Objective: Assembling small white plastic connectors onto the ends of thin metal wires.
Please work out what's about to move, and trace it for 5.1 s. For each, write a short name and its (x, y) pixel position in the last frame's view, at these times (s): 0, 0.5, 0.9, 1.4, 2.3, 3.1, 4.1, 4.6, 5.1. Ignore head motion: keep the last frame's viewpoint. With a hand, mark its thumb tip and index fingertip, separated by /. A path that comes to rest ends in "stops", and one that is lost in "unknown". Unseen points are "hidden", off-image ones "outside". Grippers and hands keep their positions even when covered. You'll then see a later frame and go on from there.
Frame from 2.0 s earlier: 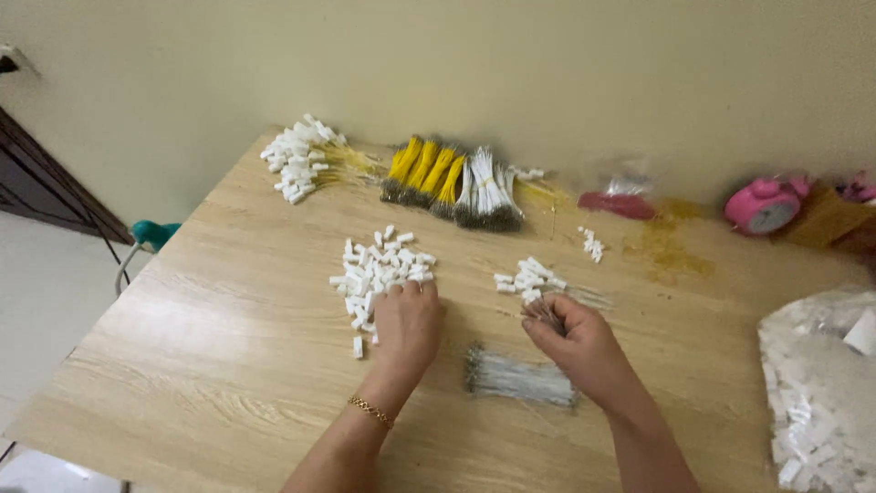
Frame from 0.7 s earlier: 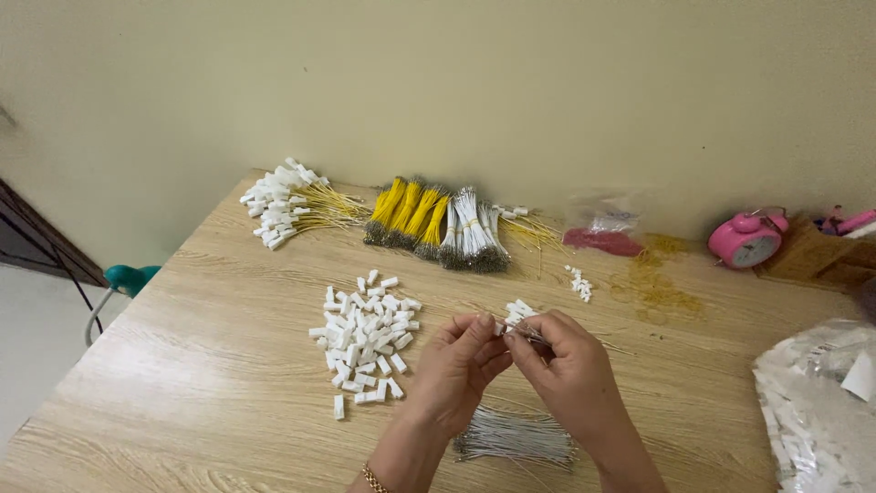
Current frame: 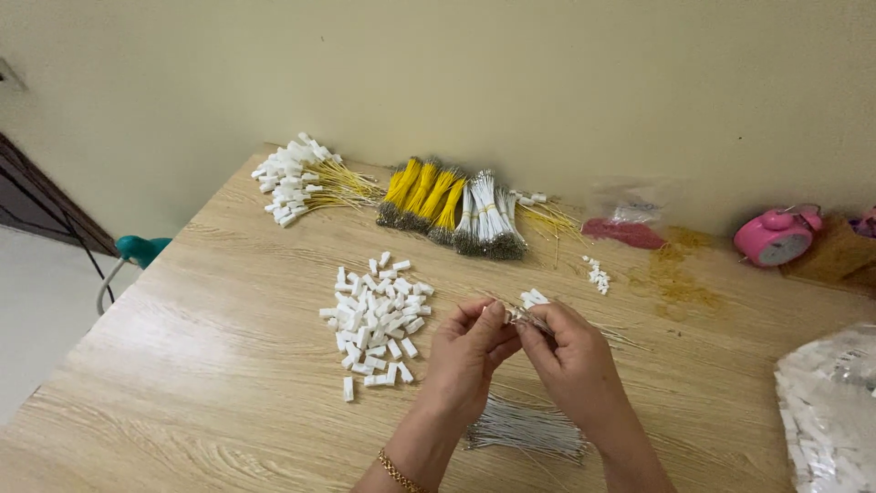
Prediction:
small bunch of thin metal wires: (532, 320) (531, 322) (531, 321) (548, 308) (569, 322) (564, 323) (544, 321) (564, 303) (551, 313)
white plastic connector: (506, 315) (506, 314) (509, 315) (535, 336) hidden hidden hidden hidden hidden
white plastic connector: hidden hidden hidden hidden (512, 306) (514, 311) (513, 323) (519, 339) (519, 339)
left hand: (492, 307)/(497, 306) (491, 306)/(497, 306) (496, 304)/(499, 302) (417, 294)/(407, 286) (489, 295)/(503, 289) (492, 299)/(502, 297) (475, 292)/(468, 281) (431, 288)/(425, 283) (522, 311)/(528, 302)
right hand: (521, 327)/(527, 321) (516, 325)/(522, 321) (519, 327)/(524, 323) (540, 311)/(535, 304) (540, 325)/(544, 320) (542, 327)/(543, 327) (532, 328)/(532, 335) (558, 307)/(555, 302) (551, 320)/(543, 316)

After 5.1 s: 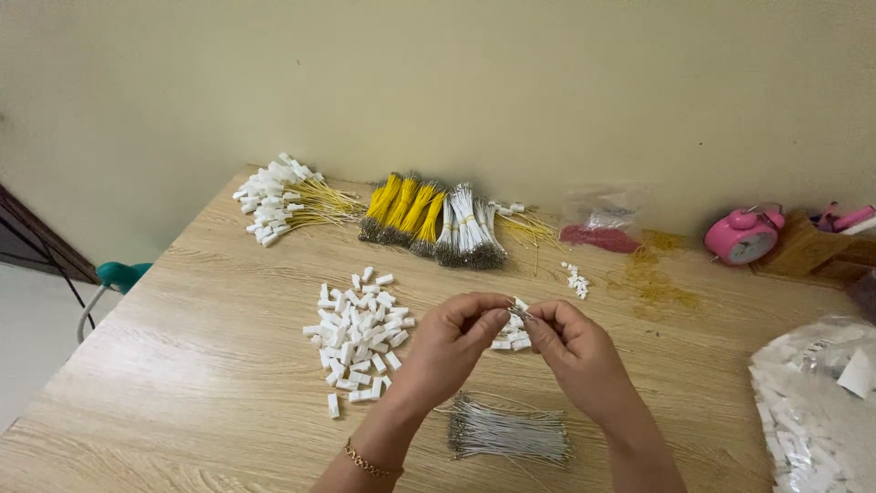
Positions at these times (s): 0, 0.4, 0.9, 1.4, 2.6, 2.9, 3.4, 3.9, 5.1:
small bunch of thin metal wires: (531, 318) (542, 326) (551, 330) (546, 331) (541, 334) (531, 331) (542, 315) (554, 317) (559, 325)
white plastic connector: hidden hidden (500, 324) (509, 326) (517, 326) (507, 327) (504, 358) stops
left hand: (502, 316)/(508, 307) (504, 321)/(511, 319) (500, 323)/(507, 316) (497, 325)/(506, 318) (503, 322)/(512, 323) (505, 325)/(513, 326) (391, 277)/(389, 269) (474, 287)/(482, 281) (490, 303)/(497, 291)
right hand: (531, 325)/(523, 321) (533, 333)/(526, 328) (533, 338)/(528, 330) (533, 342)/(535, 326) (529, 342)/(528, 331) (524, 338)/(525, 330) (537, 321)/(537, 316) (539, 321)/(537, 318) (542, 328)/(539, 323)

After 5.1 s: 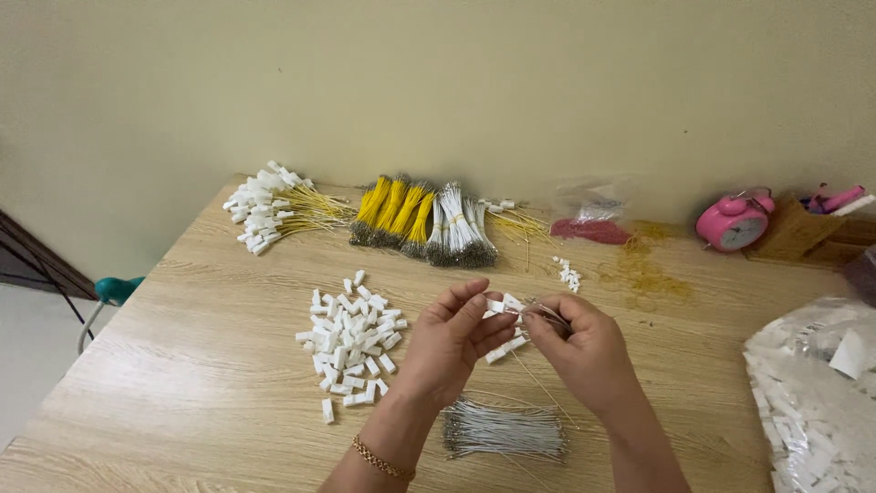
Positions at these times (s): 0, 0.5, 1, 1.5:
small bunch of thin metal wires: (549, 316) (545, 322) (536, 315) (530, 309)
white plastic connector: (495, 307) (503, 312) (502, 309) (513, 328)
left hand: (479, 298)/(486, 286) (484, 304)/(490, 293) (485, 301)/(488, 295) (448, 310)/(443, 287)

